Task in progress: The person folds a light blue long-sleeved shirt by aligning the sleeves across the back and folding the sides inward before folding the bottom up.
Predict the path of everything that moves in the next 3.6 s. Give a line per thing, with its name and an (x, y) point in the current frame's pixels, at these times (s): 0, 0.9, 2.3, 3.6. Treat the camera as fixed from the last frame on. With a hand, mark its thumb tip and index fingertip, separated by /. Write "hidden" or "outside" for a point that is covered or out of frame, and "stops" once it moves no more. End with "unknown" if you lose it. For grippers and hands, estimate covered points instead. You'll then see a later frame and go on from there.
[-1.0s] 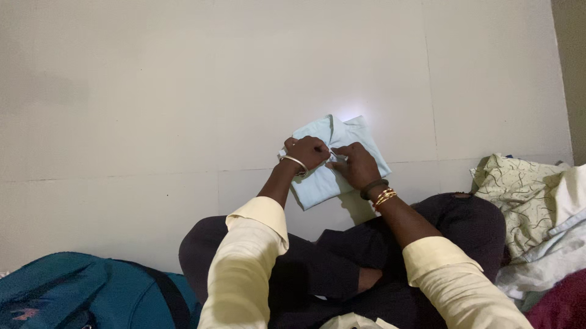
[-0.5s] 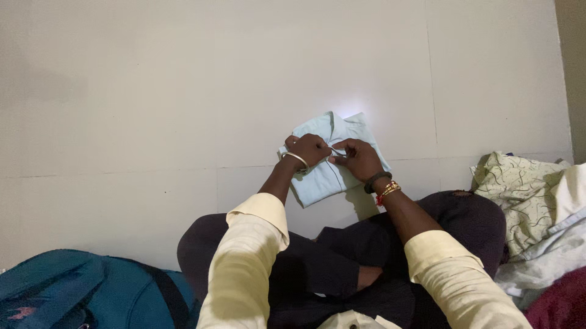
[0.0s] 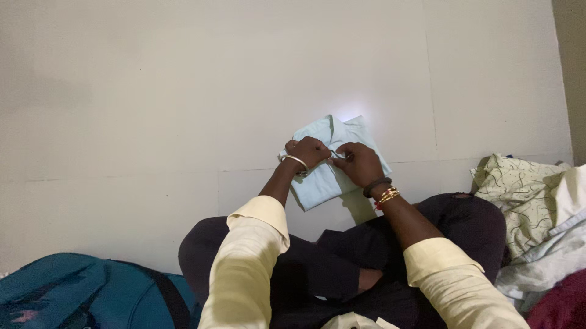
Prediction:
left hand: (330, 157)/(324, 161) (332, 157)/(329, 158) (320, 192)/(311, 156) (283, 159)/(261, 152)
right hand: (330, 163)/(339, 153) (334, 161)/(338, 161) (333, 175)/(367, 148) (353, 166)/(364, 165)

